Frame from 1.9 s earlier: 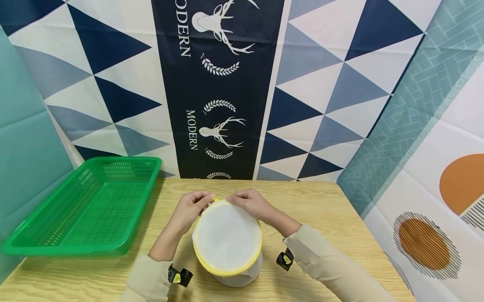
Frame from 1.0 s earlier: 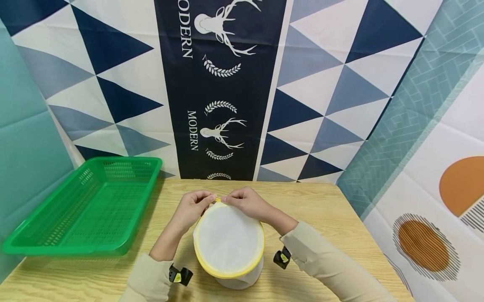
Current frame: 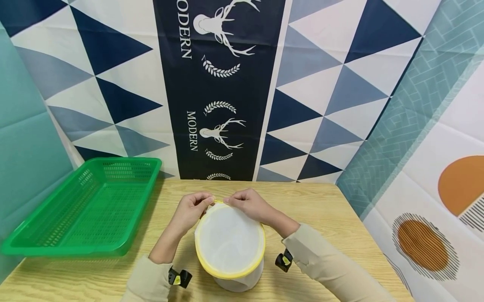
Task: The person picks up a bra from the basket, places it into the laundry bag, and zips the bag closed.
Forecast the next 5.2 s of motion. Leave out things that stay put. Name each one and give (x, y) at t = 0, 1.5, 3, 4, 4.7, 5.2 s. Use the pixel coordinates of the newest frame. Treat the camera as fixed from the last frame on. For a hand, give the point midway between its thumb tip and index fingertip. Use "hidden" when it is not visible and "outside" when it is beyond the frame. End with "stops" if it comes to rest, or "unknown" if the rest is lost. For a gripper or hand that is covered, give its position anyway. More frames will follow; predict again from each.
left hand: (222, 199) (221, 202) (224, 205) (231, 205) (227, 202) (226, 205)

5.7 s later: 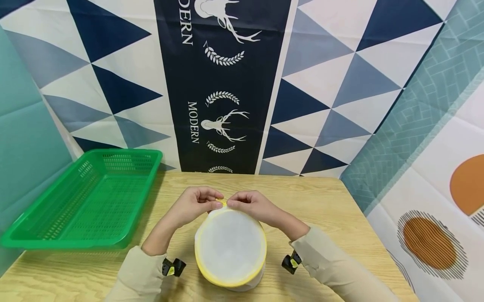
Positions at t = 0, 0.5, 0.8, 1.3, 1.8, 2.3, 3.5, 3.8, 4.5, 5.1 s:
white mesh laundry bag with yellow rim: (231, 248) (232, 251) (231, 252) (229, 249) (228, 246) (234, 245) (239, 243) stops
left hand: (230, 202) (229, 201) (227, 204) (228, 202) (227, 201) (225, 202) (222, 208) (235, 199) (236, 196) (234, 195)

